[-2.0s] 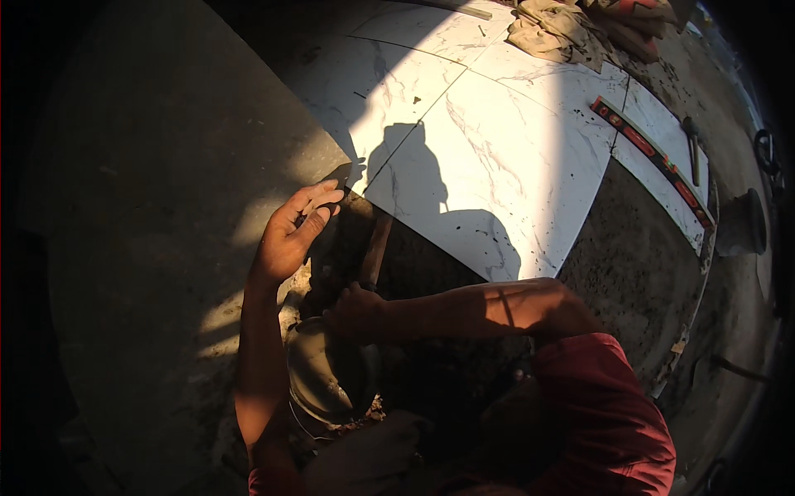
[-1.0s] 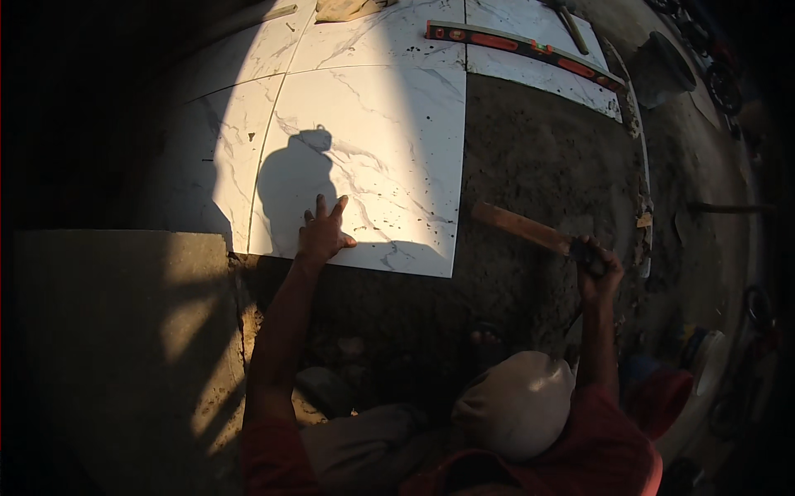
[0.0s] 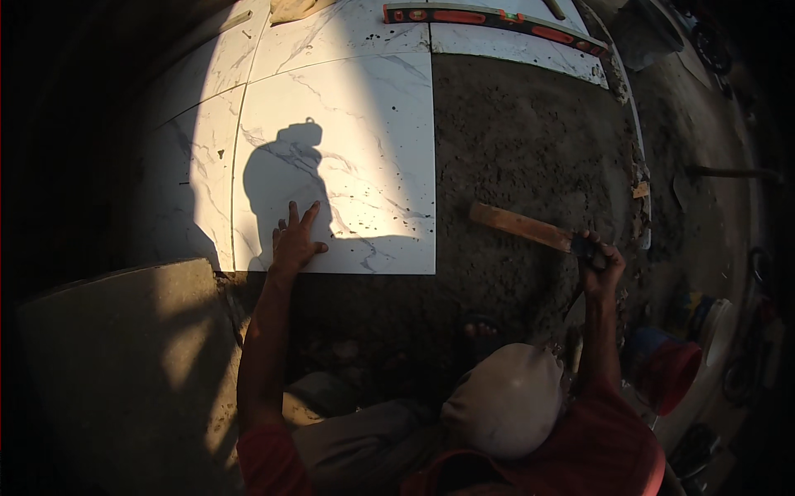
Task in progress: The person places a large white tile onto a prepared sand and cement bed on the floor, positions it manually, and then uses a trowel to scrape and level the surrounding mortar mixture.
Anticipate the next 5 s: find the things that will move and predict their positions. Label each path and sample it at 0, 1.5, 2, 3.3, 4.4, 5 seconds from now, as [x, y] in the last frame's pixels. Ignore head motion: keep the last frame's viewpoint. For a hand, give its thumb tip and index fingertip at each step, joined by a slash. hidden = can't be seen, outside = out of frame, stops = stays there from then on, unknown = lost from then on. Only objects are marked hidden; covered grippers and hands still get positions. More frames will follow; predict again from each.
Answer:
wooden-handled hammer: [539, 232] [441, 43] [414, 27] [392, 43] [418, 59] [392, 54]
left hand: [323, 252]/[315, 204] [368, 199]/[344, 158] stops
right hand: [595, 248]/[584, 236] [455, 30]/outside [410, 4]/outside [391, 29]/[385, 8] [401, 28]/[397, 16] [389, 31]/[384, 19]

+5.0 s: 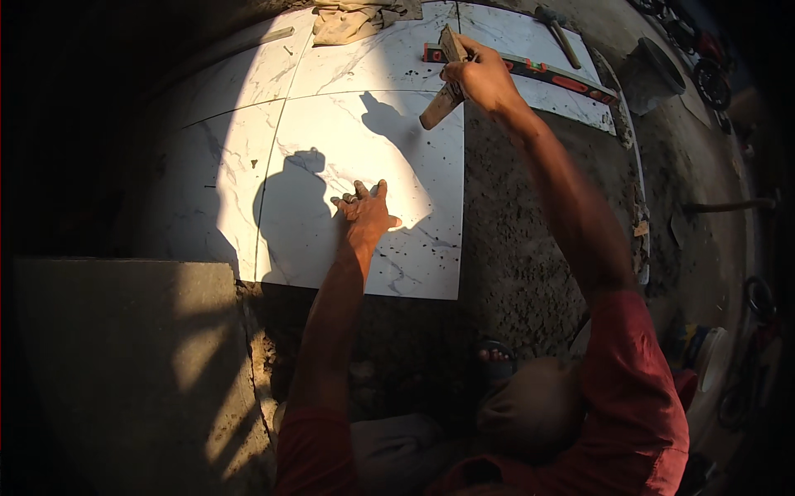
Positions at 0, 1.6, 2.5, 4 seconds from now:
wooden-handled hammer: [447, 92] [433, 245] [401, 277] [516, 258]
left hand: [399, 222]/[382, 180] [393, 233]/[382, 199] [386, 230]/[383, 202] [380, 233]/[374, 198]
right hand: [449, 71]/[443, 58] [451, 245]/[417, 198] [424, 302]/[378, 256] [517, 285]/[492, 241]

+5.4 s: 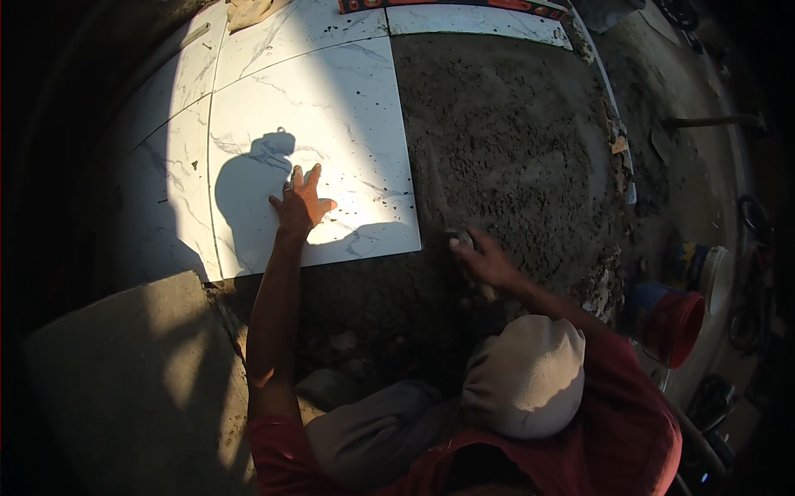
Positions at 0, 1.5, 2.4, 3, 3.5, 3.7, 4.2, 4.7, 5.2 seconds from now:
pointed steel trowel: [445, 217] [435, 227] [467, 192] [438, 173] [434, 158] [459, 178] [475, 206] [435, 260] [497, 226]
right hand: [455, 245]/[460, 234] [447, 246]/[453, 235] [466, 221]/[469, 217] [450, 196]/[452, 200] [446, 176]/[448, 182] [468, 193]/[467, 198] [478, 239]/[485, 235] [449, 292]/[452, 287] [505, 256]/[513, 247]

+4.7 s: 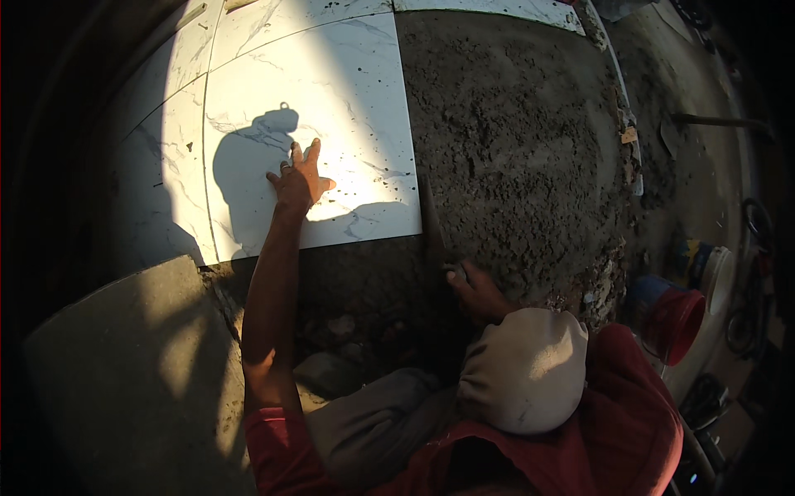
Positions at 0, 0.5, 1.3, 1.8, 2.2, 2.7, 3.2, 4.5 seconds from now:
pointed steel trowel: [437, 242] [503, 210] [450, 236] [474, 241] [536, 189] [512, 193] [483, 197] [543, 197]
right hand: [451, 275]/[454, 271] [510, 241]/[518, 232] [475, 266]/[476, 258] [510, 262]/[509, 247] [563, 216]/[557, 212] [538, 223]/[534, 221] [515, 209]/[511, 209] [537, 209]/[535, 215]

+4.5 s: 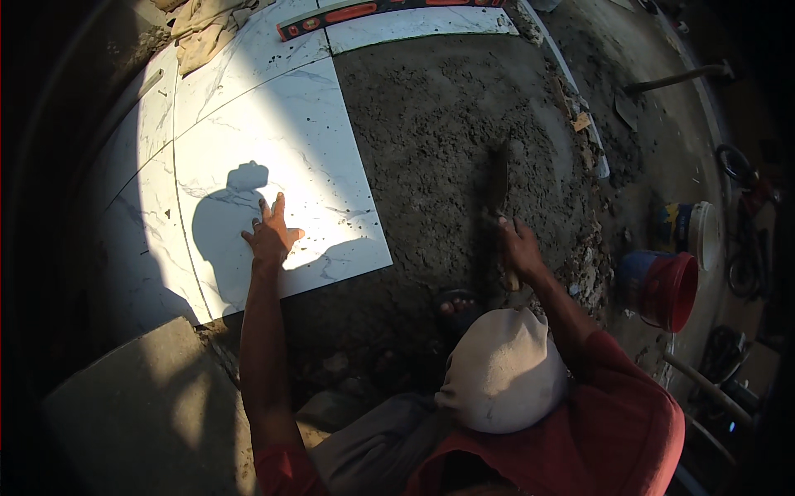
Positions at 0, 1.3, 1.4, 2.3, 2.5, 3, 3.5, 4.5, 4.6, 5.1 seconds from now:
pointed steel trowel: [501, 205] [461, 121] [477, 138] [401, 69] [466, 122] [487, 168] [481, 83] [530, 146] [532, 149] [527, 162]
right hand: [497, 218]/[498, 224] [490, 118]/[486, 111] [508, 124]/[501, 116] [437, 73]/[441, 77] [495, 111]/[489, 107] [514, 148]/[514, 145] [514, 102]/[512, 100] [556, 150]/[554, 144] [560, 153]/[556, 148] [563, 167]/[561, 162]

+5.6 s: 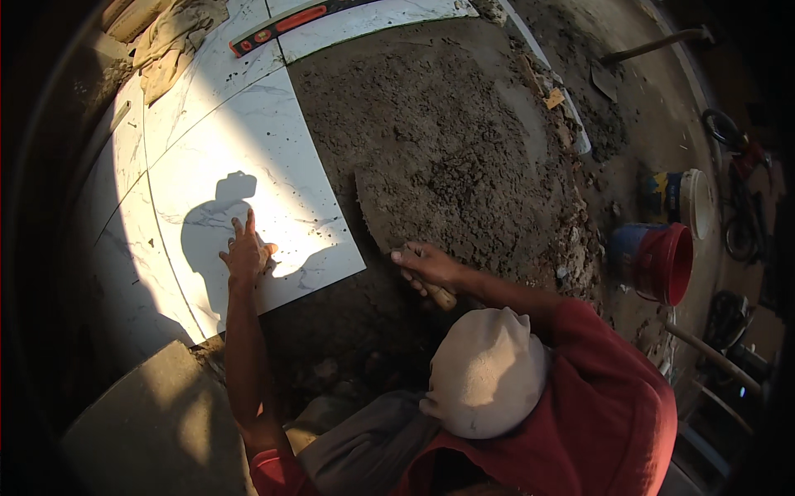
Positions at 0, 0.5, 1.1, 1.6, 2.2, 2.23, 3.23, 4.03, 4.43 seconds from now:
pointed steel trowel: [388, 238] [494, 223] [481, 196] [537, 129] [523, 177] [525, 178] [501, 152] [482, 213] [451, 245]
right hand: [401, 258]/[407, 266] [507, 244]/[510, 255] [489, 214]/[487, 228] [552, 169]/[556, 163] [557, 182]/[551, 176] [561, 186]/[555, 179] [533, 172]/[532, 172] [500, 248]/[496, 234] [472, 259]/[476, 275]

